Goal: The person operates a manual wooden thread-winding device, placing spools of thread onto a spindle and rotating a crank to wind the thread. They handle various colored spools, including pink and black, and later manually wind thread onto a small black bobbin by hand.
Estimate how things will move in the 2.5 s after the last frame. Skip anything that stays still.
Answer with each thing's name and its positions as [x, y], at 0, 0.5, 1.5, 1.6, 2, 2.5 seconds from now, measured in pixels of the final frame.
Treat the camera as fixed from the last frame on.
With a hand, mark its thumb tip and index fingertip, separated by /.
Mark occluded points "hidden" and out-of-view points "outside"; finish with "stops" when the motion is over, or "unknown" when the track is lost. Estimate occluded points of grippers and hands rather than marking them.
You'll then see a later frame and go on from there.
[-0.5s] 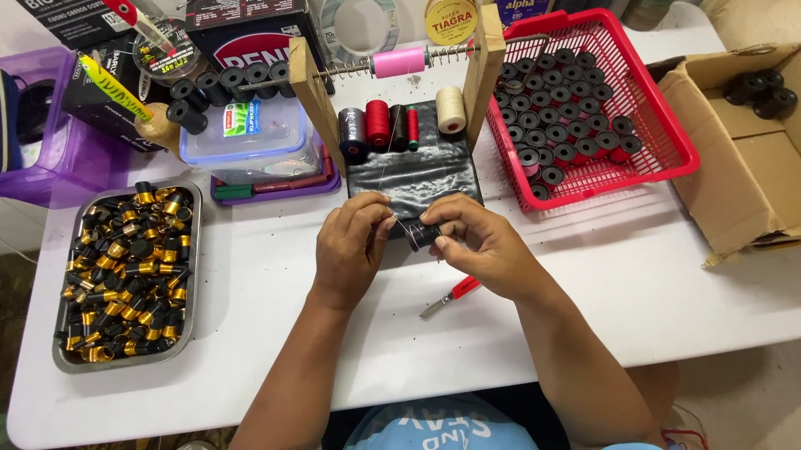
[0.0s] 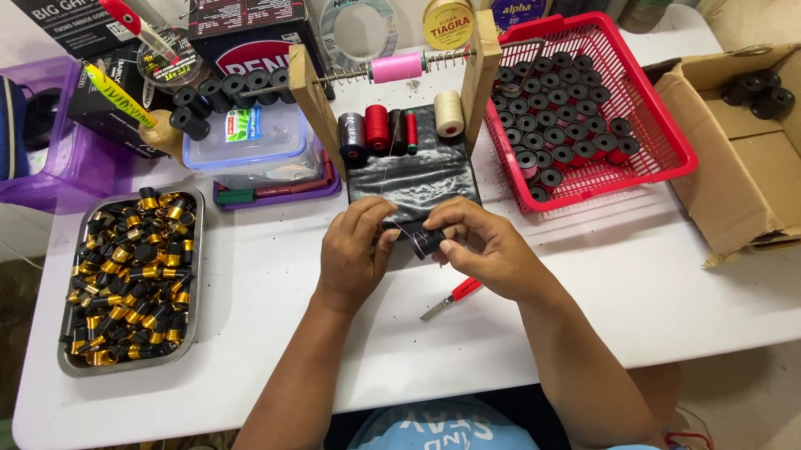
small black bobbin: [424, 239] [434, 240] [492, 179] [490, 177] [458, 188] [433, 207]
left hand: [397, 231]/[395, 209] [399, 228]/[392, 202] [409, 233]/[409, 229] [409, 235]/[409, 232] [406, 243]/[402, 247] [393, 241]/[390, 243]
right hand: [444, 246]/[429, 227] [453, 241]/[440, 223] [521, 186]/[507, 170] [518, 182]/[506, 169] [475, 188]/[473, 178] [445, 207]/[445, 192]

